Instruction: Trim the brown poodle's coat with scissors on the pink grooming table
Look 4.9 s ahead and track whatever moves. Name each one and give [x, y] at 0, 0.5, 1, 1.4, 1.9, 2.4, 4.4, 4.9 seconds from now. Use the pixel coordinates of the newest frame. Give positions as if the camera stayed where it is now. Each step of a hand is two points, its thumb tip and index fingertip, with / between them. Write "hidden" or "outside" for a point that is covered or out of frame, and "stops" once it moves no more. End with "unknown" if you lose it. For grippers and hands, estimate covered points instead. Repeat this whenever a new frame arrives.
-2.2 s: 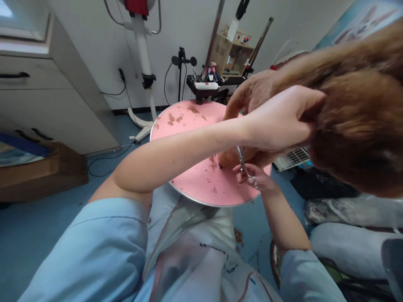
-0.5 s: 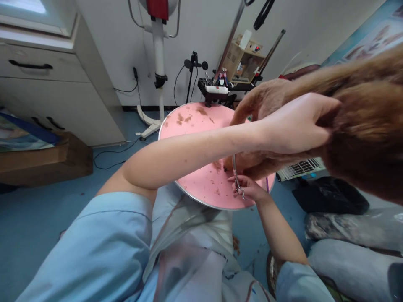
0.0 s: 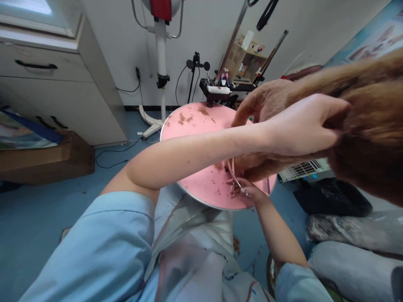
silver grooming scissors: [234, 179] [231, 184] [224, 185] [222, 173] [227, 170] [229, 171] hidden [217, 162]
brown poodle: [324, 109] [320, 109] [389, 122] [400, 142] outside outside outside outside
left hand: [338, 138]/[336, 138] [351, 141]/[343, 141] [357, 132]/[360, 133] [372, 146]/[357, 142] [387, 150]/[368, 144] [385, 160]/[370, 153] [388, 164]/[396, 180] [398, 164]/[396, 176]
right hand: [236, 192]/[228, 183] [232, 194]/[226, 185] [210, 193]/[216, 189] [219, 179]/[225, 175] [221, 178]/[225, 172] [219, 179]/[222, 176] unknown

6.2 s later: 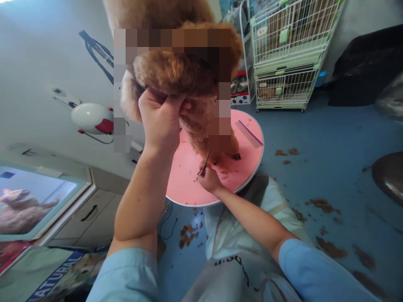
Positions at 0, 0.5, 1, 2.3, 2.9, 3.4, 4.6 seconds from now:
silver grooming scissors: [205, 164] [208, 165] hidden [215, 173] [212, 168] [216, 166] [220, 163]
left hand: [184, 86]/[173, 95] [182, 88]/[171, 94] [181, 88]/[172, 92] [181, 85]/[172, 93] [177, 87]/[171, 95] [177, 86]/[168, 95] [174, 89]/[166, 96]

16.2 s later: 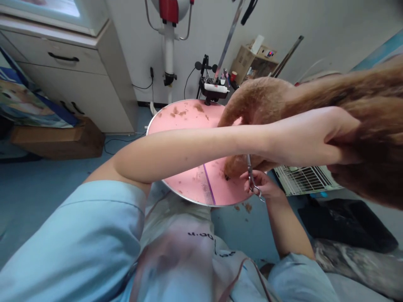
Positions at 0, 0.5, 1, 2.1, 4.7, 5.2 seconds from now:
silver grooming scissors: [251, 176] [248, 176] [244, 175] [234, 186] hidden [236, 195]
brown poodle: hidden [313, 113] [306, 111] [303, 112] hidden hidden
right hand: [254, 189]/[239, 176] [251, 190]/[239, 178] [248, 188]/[233, 180] [233, 195]/[226, 184] unknown

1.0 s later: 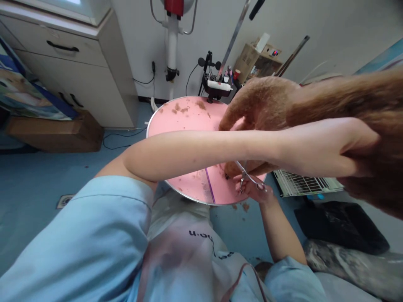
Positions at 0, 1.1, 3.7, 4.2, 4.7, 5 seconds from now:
silver grooming scissors: [246, 175] [235, 186] hidden [236, 195] [228, 194] [216, 201]
brown poodle: [318, 113] [315, 114] hidden hidden [287, 115] [299, 115]
left hand: [368, 172]/[347, 174] [363, 168]/[339, 172] unknown
right hand: [250, 189]/[234, 180] [233, 195]/[226, 183] unknown

